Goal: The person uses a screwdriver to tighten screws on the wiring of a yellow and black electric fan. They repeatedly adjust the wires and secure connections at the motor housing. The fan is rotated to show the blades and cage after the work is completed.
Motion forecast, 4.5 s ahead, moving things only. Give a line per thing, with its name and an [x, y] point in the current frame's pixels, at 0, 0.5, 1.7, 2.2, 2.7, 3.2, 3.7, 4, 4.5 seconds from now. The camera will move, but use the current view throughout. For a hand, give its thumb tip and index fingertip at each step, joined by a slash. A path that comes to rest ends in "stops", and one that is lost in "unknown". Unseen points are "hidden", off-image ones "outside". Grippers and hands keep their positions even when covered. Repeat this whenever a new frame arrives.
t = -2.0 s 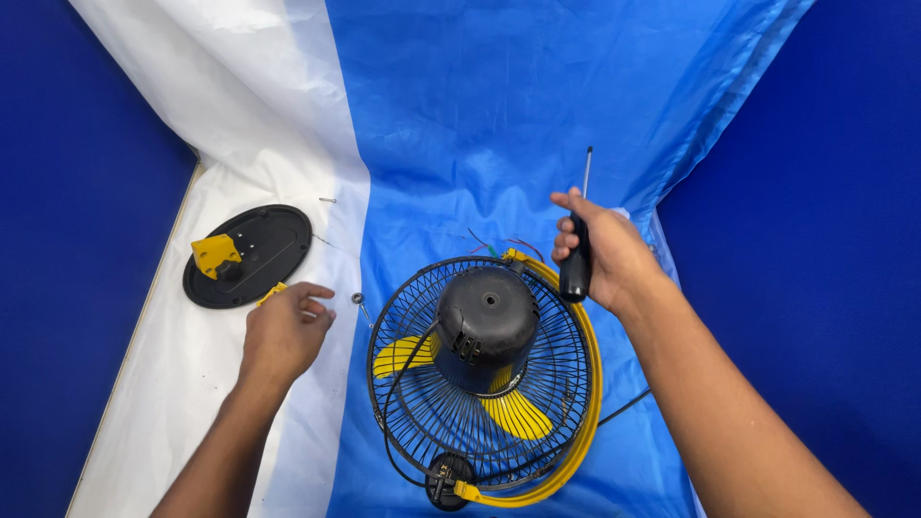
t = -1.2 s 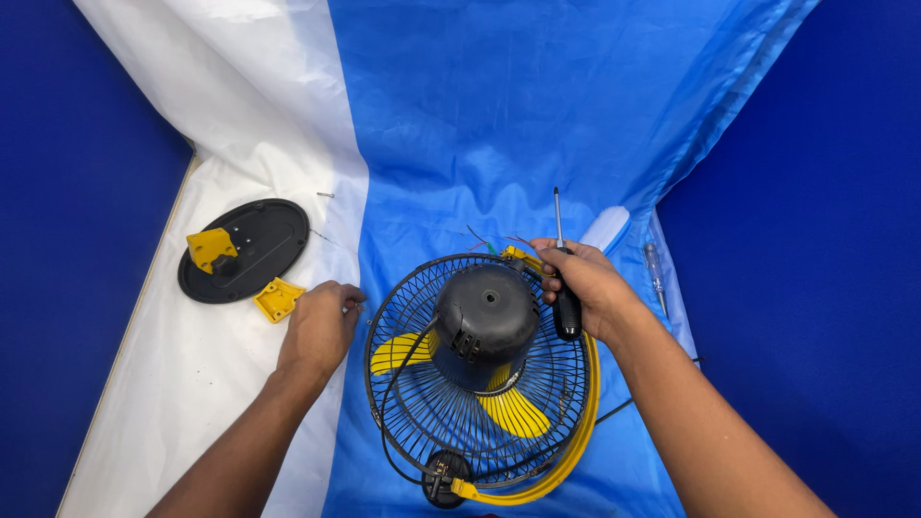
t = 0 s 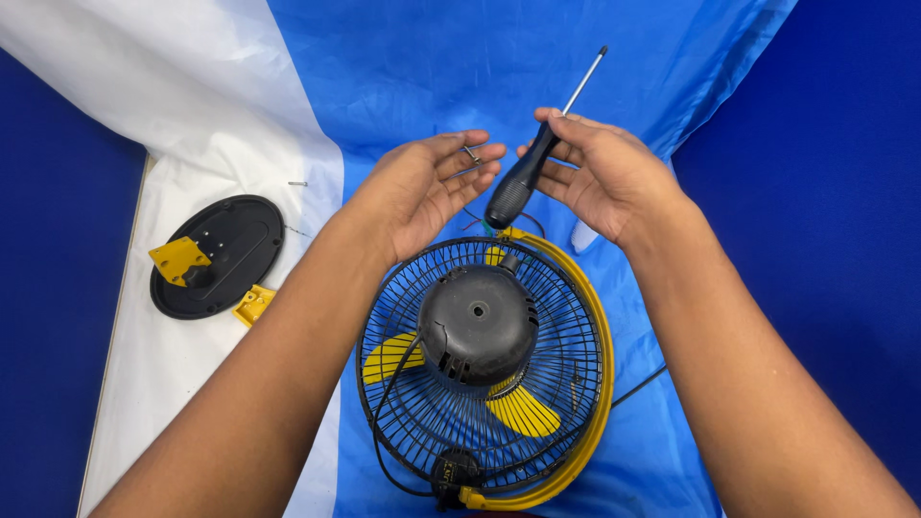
black-handled screwdriver: [538, 150] [516, 167] [374, 194] [388, 223] [396, 231] [393, 231] [420, 165] [473, 198] [485, 207]
small metal screw: [471, 154] [481, 105] hidden hidden hidden hidden hidden hidden hidden
left hand: [460, 141]/[481, 141] [472, 85]/[477, 87] [333, 199]/[343, 198] [376, 232]/[387, 221] [386, 230]/[395, 228] [379, 225]/[391, 227] [449, 193]/[441, 196] [487, 235]/[479, 226] [491, 233]/[479, 224]
right hand: [556, 115]/[536, 115] [495, 93]/[479, 104] [532, 186]/[536, 216] [503, 239]/[492, 241] [502, 239]/[486, 233] [502, 240]/[485, 234] [503, 238]/[486, 234] [504, 240]/[491, 238] [506, 239]/[493, 237]

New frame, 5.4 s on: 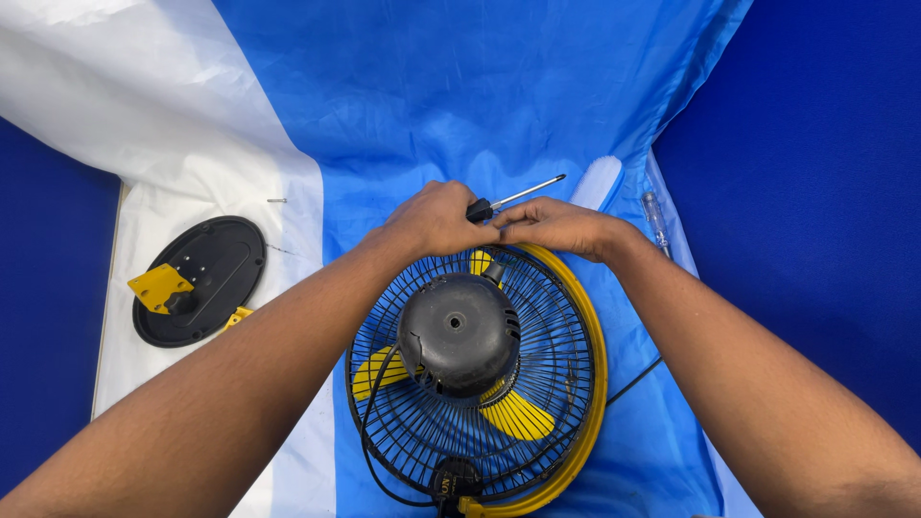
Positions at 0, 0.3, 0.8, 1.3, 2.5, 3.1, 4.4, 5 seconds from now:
black-handled screwdriver: [479, 210] [477, 205] [429, 197] [461, 145] [457, 204] [461, 203] [468, 210] [467, 214]
left hand: [494, 238]/[467, 228] [498, 225]/[460, 239] [445, 209]/[432, 205] [487, 171]/[479, 161] [473, 229]/[463, 234] [475, 230]/[472, 227] [481, 235]/[479, 235] [482, 240]/[469, 241]
right hand: [500, 238]/[486, 238] [495, 239]/[480, 240] [503, 225]/[495, 216] [485, 155]/[477, 114] [504, 243]/[492, 235] stops

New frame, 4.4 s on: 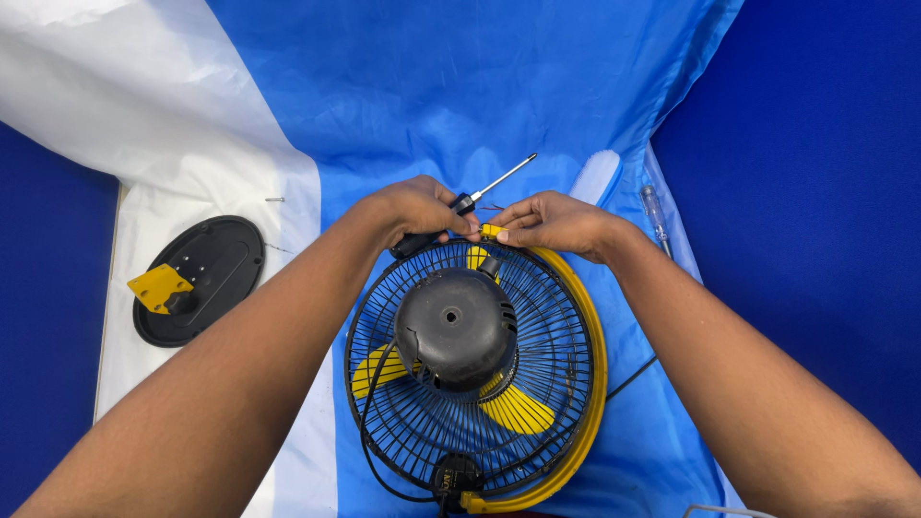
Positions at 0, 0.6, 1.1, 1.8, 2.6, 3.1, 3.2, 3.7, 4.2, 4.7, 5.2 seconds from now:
black-handled screwdriver: [462, 206] [462, 210] [430, 206] [370, 220] [375, 224] [376, 224] [376, 224] [386, 213] [375, 249] [372, 221] [379, 208]
left hand: [476, 231]/[474, 231] [477, 236]/[464, 237] [450, 224]/[434, 237] [370, 242]/[378, 208] [375, 248]/[382, 212] [373, 248]/[384, 212] [375, 246]/[385, 213] [386, 234]/[386, 200] [356, 199]/[347, 245] [358, 207]/[355, 224] [358, 231]/[371, 196]
right hand: [500, 239]/[488, 231] [502, 243]/[489, 234] [488, 227]/[475, 223] [483, 234]/[463, 223] [485, 236]/[468, 229] [483, 239]/[467, 231] [484, 239]/[466, 232] [475, 230]/[460, 234] [466, 233]/[460, 238] [465, 229]/[456, 235] [460, 226]/[454, 239]

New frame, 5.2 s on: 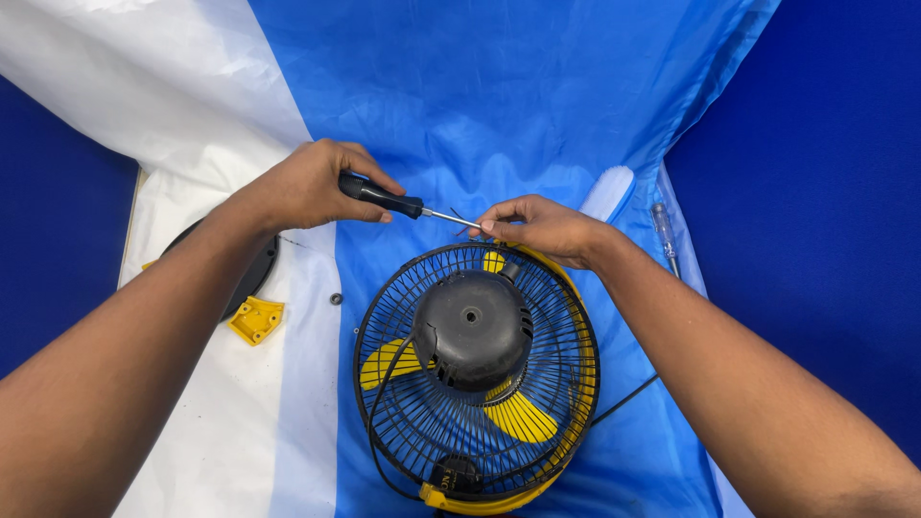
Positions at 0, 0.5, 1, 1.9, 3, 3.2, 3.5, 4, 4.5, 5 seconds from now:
left hand: [384, 226]/[398, 194] [381, 205]/[369, 208] [385, 187]/[381, 181] [388, 203]/[399, 182] [390, 165]/[370, 201] [400, 167]/[373, 193] [391, 198]/[392, 180] [388, 154]/[381, 190] [395, 177]/[391, 177] [405, 182]/[385, 201]
right hand: [482, 229]/[473, 241] [483, 232]/[469, 237] [485, 214]/[466, 228] [518, 222]/[501, 232] [500, 232]/[491, 246] [501, 231]/[489, 242] [505, 222]/[487, 238] [500, 226]/[487, 240] [503, 230]/[488, 237] [503, 233]/[488, 230]

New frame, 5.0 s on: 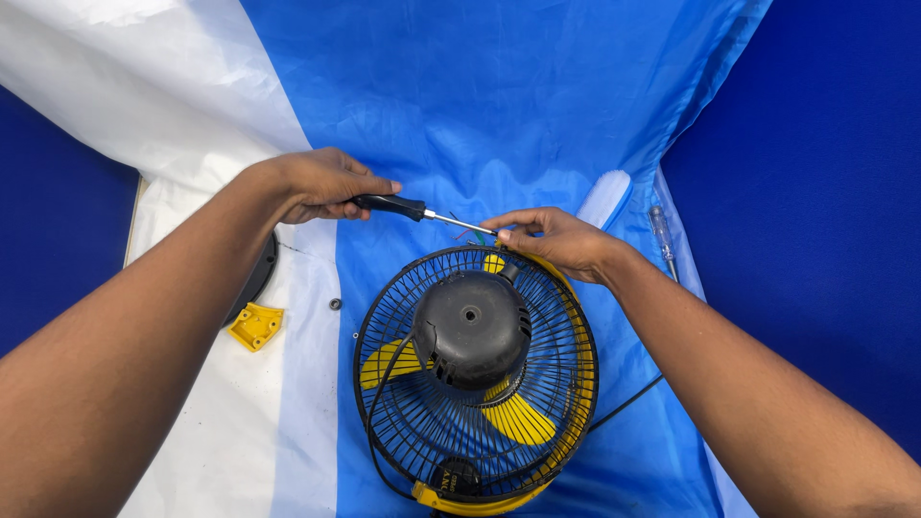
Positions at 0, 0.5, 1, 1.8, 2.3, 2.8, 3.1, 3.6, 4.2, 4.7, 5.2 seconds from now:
black-handled screwdriver: [412, 209] [418, 197] [414, 201] [429, 193] [405, 207] [403, 182] [406, 197] [404, 211] [402, 211] [408, 201] [404, 213]
left hand: [400, 187]/[381, 206] [404, 196]/[400, 183] [399, 157]/[386, 192] [409, 208]/[429, 180] [390, 186]/[388, 206] [392, 162]/[405, 180] [396, 186]/[407, 191] [391, 198]/[404, 204] [392, 197]/[402, 204] [409, 198]/[404, 202] [408, 199]/[393, 222]
right hand: [498, 236]/[483, 234] [505, 235]/[494, 232] [518, 239]/[502, 244] [521, 239]/[507, 242] [512, 237]/[494, 237] [507, 237]/[486, 233] [503, 237]/[486, 235] [503, 234]/[486, 239] [503, 234]/[487, 234] [506, 242]/[490, 240] [506, 244]/[491, 243]

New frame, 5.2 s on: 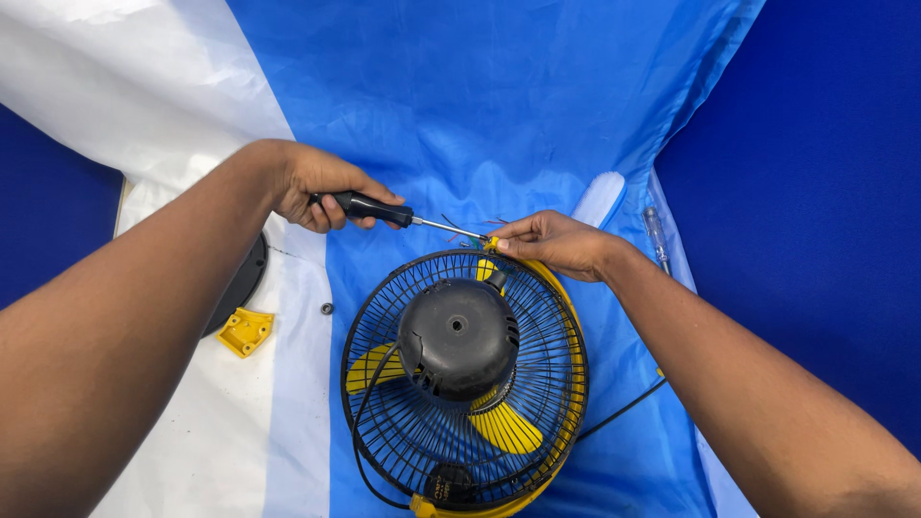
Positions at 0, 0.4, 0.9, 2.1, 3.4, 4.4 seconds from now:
left hand: [400, 200]/[384, 224] [403, 198]/[381, 222] [400, 223]/[391, 224] [399, 220]/[376, 239] [405, 209]/[387, 221] [403, 211]/[375, 229]

